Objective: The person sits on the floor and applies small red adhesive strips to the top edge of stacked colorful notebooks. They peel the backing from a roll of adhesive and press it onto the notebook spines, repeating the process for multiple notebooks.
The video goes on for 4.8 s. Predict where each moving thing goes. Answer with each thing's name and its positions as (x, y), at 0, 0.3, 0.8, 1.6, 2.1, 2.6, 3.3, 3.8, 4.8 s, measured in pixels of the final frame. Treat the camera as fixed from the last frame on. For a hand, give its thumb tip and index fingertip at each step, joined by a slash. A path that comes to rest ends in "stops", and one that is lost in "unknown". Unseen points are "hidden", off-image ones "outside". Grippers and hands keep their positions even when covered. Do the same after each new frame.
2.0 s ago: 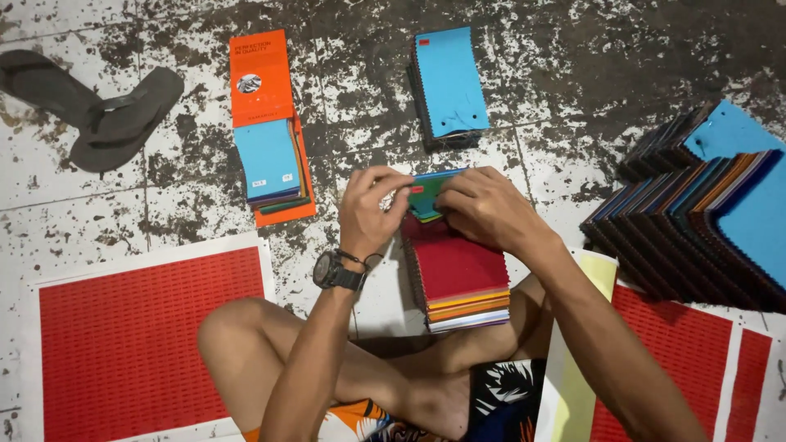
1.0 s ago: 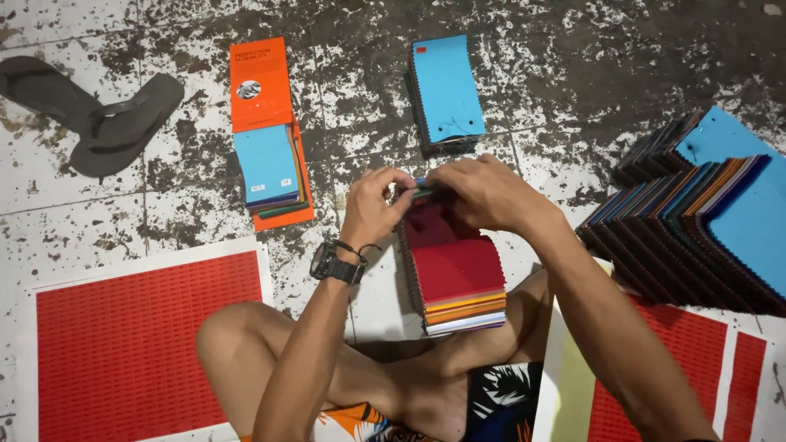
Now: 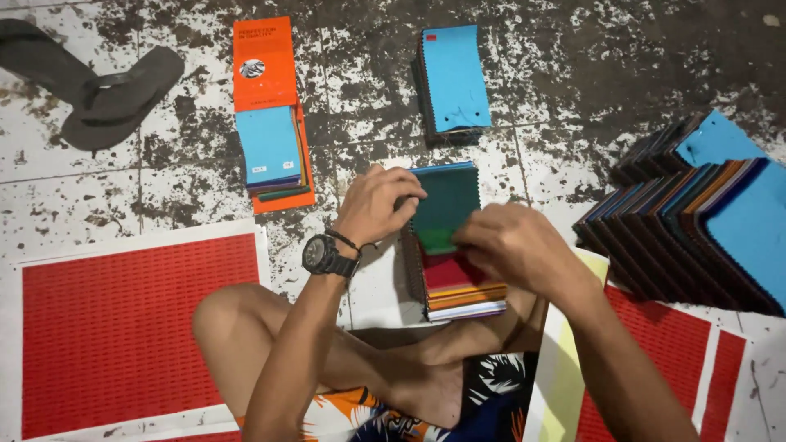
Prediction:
red sticker sheet with wide yellow strip: (639, 368) (639, 368) (639, 368) (639, 368) (639, 368) (647, 386) (663, 379) (687, 378) (692, 388)
red sticker sheet with narrow yellow strip: hidden hidden hidden hidden hidden hidden (607, 390) (574, 373) (566, 351)
left hand: (416, 196)/(422, 197) (426, 208)/(425, 196) (446, 246)/(407, 226) (442, 256)/(404, 218) (445, 249)/(403, 203) (571, 400)/(580, 391) (613, 359)/(592, 354) (528, 343)/(515, 332) (552, 343)/(556, 319)
right hand: (465, 254)/(463, 247) (469, 285)/(465, 276) (538, 238)/(526, 209) (473, 238)/(484, 200) (514, 247)/(530, 210) (565, 367)/(618, 341) (651, 396)/(685, 373) (651, 392)/(713, 374) (563, 415)/(563, 398)

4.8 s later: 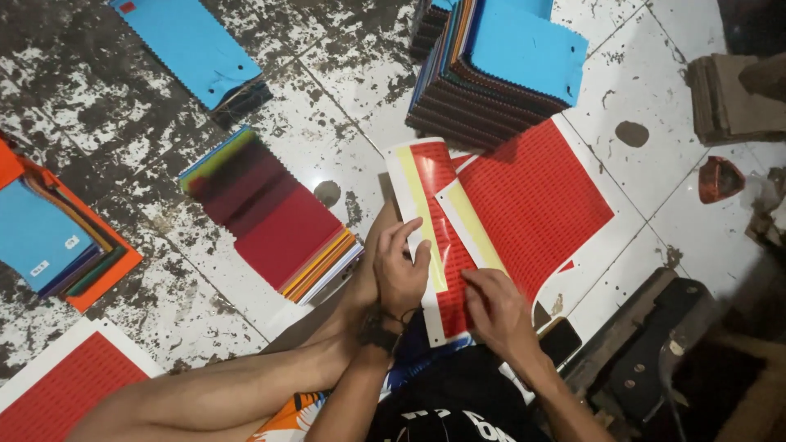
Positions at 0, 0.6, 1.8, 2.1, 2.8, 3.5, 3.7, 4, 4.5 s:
red sticker sheet with narrow yellow strip: (442, 239) (446, 235) (442, 228) (441, 228) (441, 231) (455, 264) (461, 265) (464, 263) (466, 259)
left hand: (426, 242)/(418, 220) (441, 270)/(441, 253) (458, 315)/(457, 256) (459, 317)/(455, 254) (456, 318)/(453, 260) (451, 293)/(449, 285) (439, 245)/(414, 210) (440, 242)/(417, 203) (443, 241)/(424, 207)
right hand: (467, 291)/(462, 278) (477, 284)/(464, 265) (480, 282)/(469, 266) (480, 281)/(469, 266) (476, 282)/(468, 272) (409, 204)/(430, 185) (416, 192)/(433, 177) (424, 184)/(433, 173) (411, 182)/(413, 180)

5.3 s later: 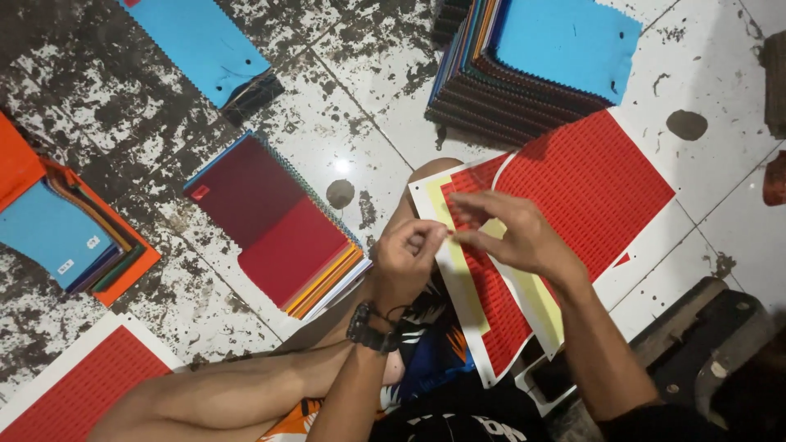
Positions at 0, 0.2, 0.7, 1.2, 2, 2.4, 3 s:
left hand: (444, 228)/(444, 228) (447, 221)/(413, 190) (445, 223)/(408, 184) (448, 224)/(405, 185) (451, 214)/(400, 179) (445, 213)/(401, 186) (440, 222)/(408, 180)
right hand: (457, 238)/(451, 199) (444, 192)/(453, 180) (436, 196)/(443, 192) (448, 198)/(453, 182) (434, 202)/(451, 189) (437, 200)/(445, 194) (462, 212)/(460, 199)

